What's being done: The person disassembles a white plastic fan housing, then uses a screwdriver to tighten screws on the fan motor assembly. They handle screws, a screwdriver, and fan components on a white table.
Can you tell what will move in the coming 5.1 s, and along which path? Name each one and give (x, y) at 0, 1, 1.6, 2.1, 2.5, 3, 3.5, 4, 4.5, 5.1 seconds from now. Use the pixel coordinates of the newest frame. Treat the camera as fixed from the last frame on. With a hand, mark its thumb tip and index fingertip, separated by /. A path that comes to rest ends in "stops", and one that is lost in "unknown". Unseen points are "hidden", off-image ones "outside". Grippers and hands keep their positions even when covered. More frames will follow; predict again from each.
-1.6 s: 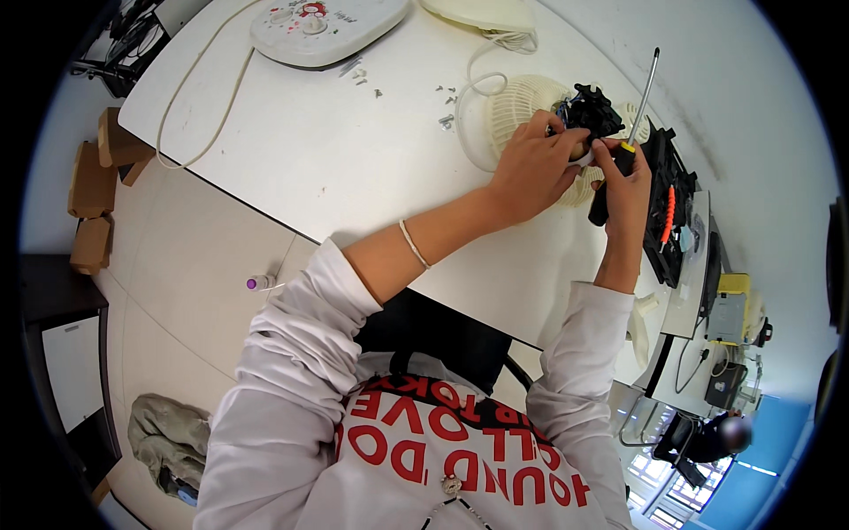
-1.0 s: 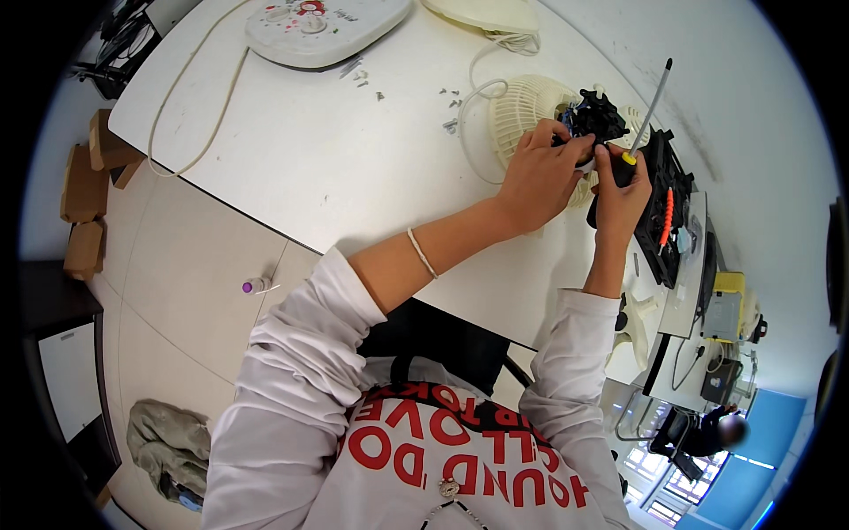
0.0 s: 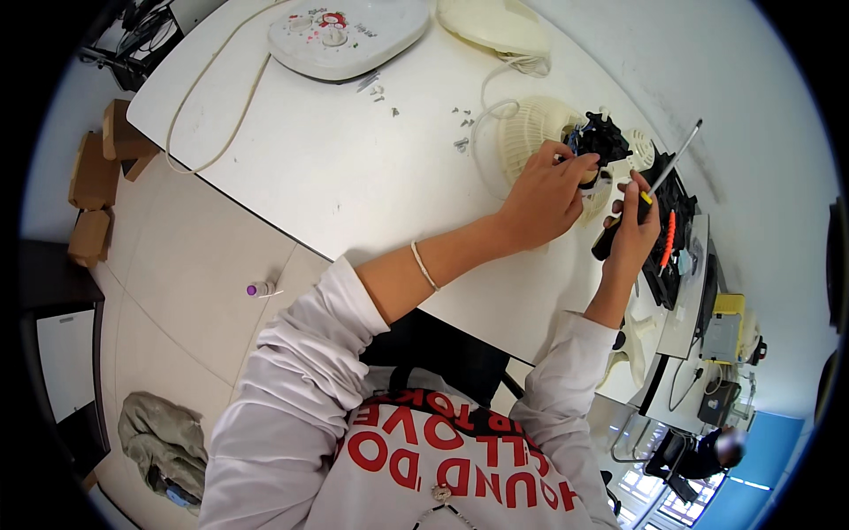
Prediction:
black and yellow screwdriver: (646, 197) (619, 197) (625, 199) (625, 190) (624, 197) (588, 287) (565, 290) (566, 289) (564, 291) (544, 295)
small metal screw: (466, 123) (466, 123) (466, 123) (466, 123) (464, 119) (465, 170) (510, 203) (525, 208) (525, 209) (557, 176)
left hand: (573, 191)/(593, 157) (421, 79)/(429, 61) (395, 77)/(404, 67) (444, 118)/(449, 109) (456, 125)/(456, 119) (463, 183)/(458, 161) (502, 224)/(496, 200) (512, 222)/(506, 204) (512, 221)/(503, 203) (534, 180)/(532, 186)
right hand: (628, 180)/(629, 171) (598, 184)/(602, 180) (604, 184)/(608, 179) (611, 174)/(607, 172) (612, 182)/(610, 178) (579, 301)/(590, 262) (560, 317)/(571, 279) (561, 314)/(570, 278) (556, 312)/(566, 277) (514, 315)/(530, 274)

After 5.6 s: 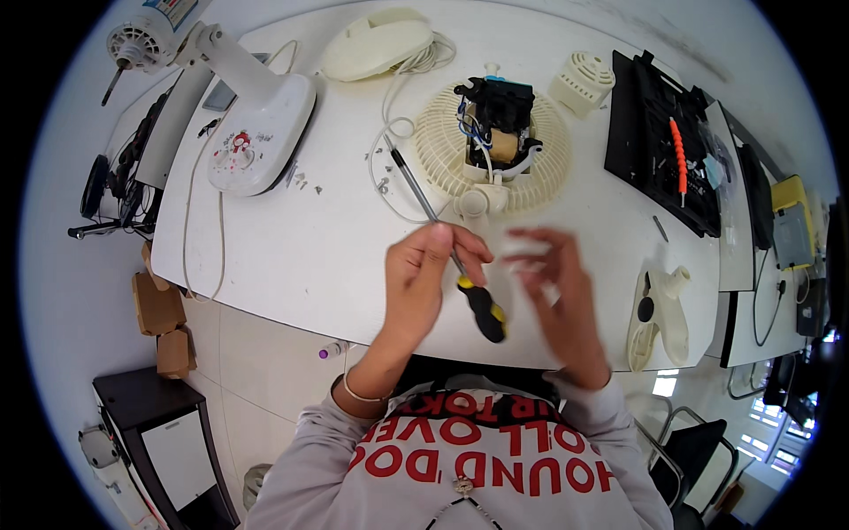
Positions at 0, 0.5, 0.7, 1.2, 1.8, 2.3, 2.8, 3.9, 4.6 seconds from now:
black and yellow screwdriver: (460, 274) (469, 277) (471, 276) (482, 273) (493, 273) (499, 267) (500, 263) (504, 255) (518, 252)
cream fan head with black motor assembly: (495, 136) (496, 138) (496, 139) (487, 135) (484, 136) (483, 138) (478, 141) stops
small metal screw: (387, 140) (477, 143) (478, 142) (492, 158) (515, 154) (512, 144) stops
left hand: (444, 223)/(481, 251) (469, 218)/(490, 258) (470, 215)/(490, 254) (484, 214)/(504, 252) (505, 215)/(519, 258) (509, 204)/(522, 247) (508, 197)/(522, 239) (509, 186)/(526, 222) (520, 183)/(543, 217)
right hand: (520, 261)/(535, 229) (530, 146)/(539, 134) (526, 141)/(529, 129) (524, 136)/(530, 125) (540, 130)/(543, 119) (539, 126)/(538, 118) (531, 124)/(532, 114) (525, 120)/(529, 115) (574, 161)/(578, 144)

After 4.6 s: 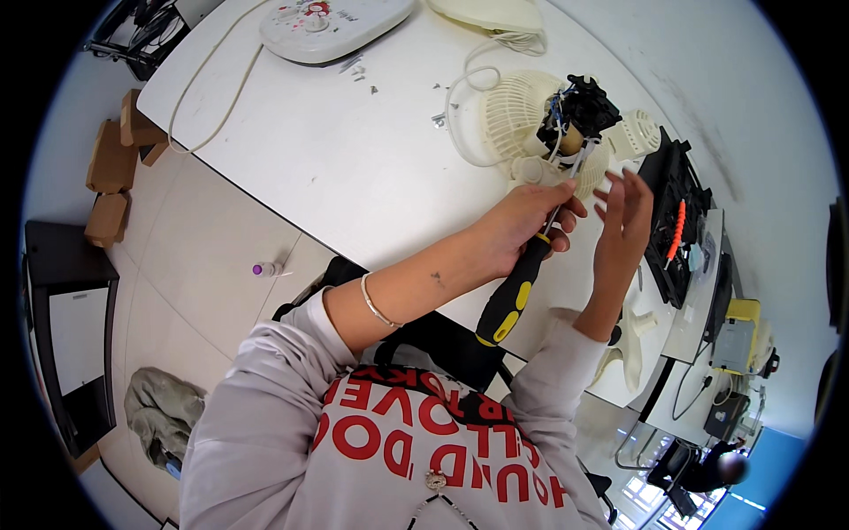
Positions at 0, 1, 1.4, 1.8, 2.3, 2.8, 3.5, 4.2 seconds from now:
black and yellow screwdriver: (544, 235) (567, 252) (568, 252) (560, 253) (559, 250) (553, 249) (555, 251) (560, 252)
cream fan head with black motor assembly: (557, 125) (577, 132) (570, 133) (564, 138) (565, 137) (559, 131) stops
left hand: (574, 179)/(579, 215) (558, 152)/(589, 139) (573, 131)/(598, 130) (572, 133)/(591, 135) (570, 130)/(593, 130) (559, 126)/(585, 129) (560, 134)/(588, 133) (568, 140)/(594, 137)
right hand: (621, 186)/(624, 176) (550, 323)/(568, 282) (556, 325)/(573, 283) (547, 329)/(565, 285) (544, 327)/(565, 281) stops

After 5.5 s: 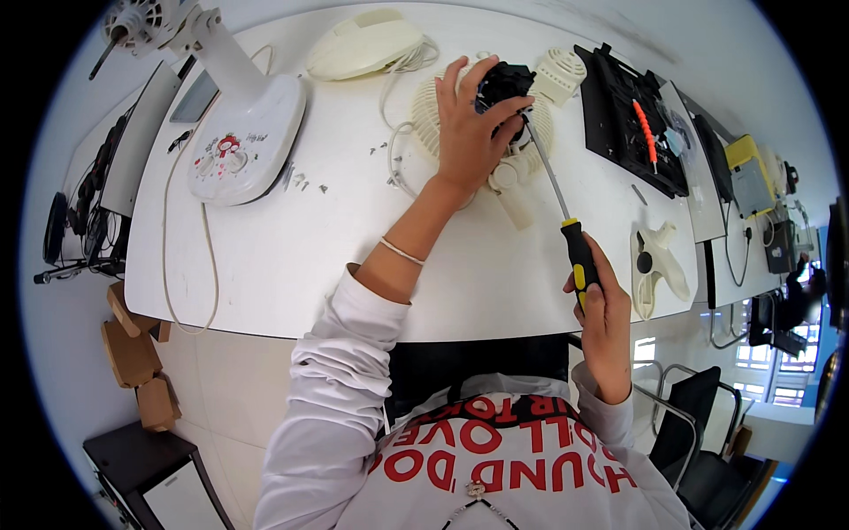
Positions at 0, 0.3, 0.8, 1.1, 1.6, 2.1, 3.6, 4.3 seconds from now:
right hand: (594, 290)/(585, 236) (593, 286)/(586, 236) (582, 268)/(606, 241) (565, 276)/(598, 238) (576, 263)/(596, 236) (591, 256)/(611, 230) (556, 270)/(580, 239) (564, 260)/(583, 242)

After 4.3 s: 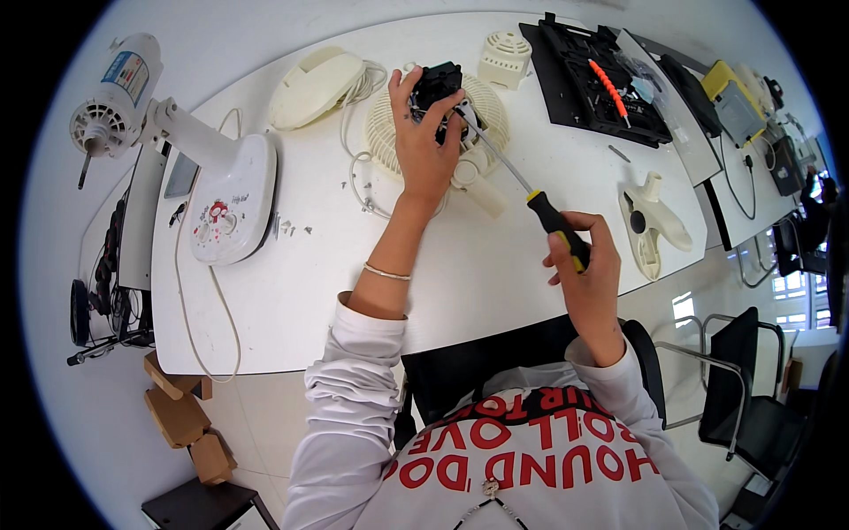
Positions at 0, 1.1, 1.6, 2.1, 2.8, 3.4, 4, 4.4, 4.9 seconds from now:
black and yellow screwdriver: (532, 193) (515, 197) (514, 198) (518, 199) (516, 200) (512, 192) (529, 184) (532, 186) (540, 183)
right hand: (545, 242)/(562, 219) (561, 227)/(524, 235) (554, 235)/(512, 233) (554, 233)/(521, 236) (553, 232)/(519, 236) (553, 222)/(516, 219) (572, 207)/(534, 209) (567, 210)/(535, 211) (575, 210)/(549, 211)

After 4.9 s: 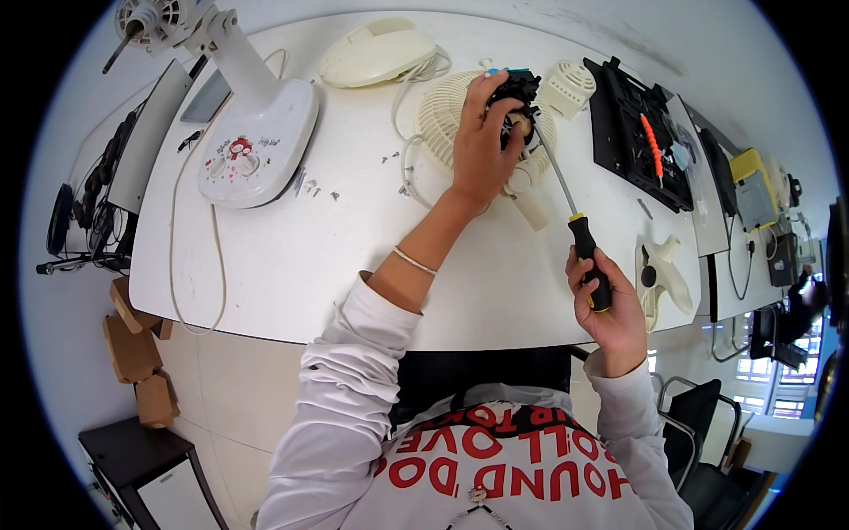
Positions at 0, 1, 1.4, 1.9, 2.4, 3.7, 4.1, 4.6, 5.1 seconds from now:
black and yellow screwdriver: (576, 216) (571, 214) (574, 216) (579, 214) (633, 206) (632, 207) (615, 210) (604, 207) (610, 197)
cream fan head with black motor assembly: (499, 122) (497, 120) (496, 123) (491, 121) (491, 122) (488, 118) stops
left hand: (518, 126)/(520, 112) (512, 123)/(529, 109) (514, 123)/(520, 106) (518, 124)/(522, 107) (534, 130)/(527, 92) (526, 126)/(523, 77) (522, 124)/(521, 78) (531, 119)/(519, 79) (525, 117)/(510, 78)
right hand: (602, 250)/(576, 243) (595, 243)/(566, 238) (598, 241)/(566, 235) (603, 236)/(573, 228) (648, 227)/(644, 216) (633, 240)/(644, 222) (638, 223)/(609, 232) (606, 242)/(603, 229) (633, 210)/(605, 213)

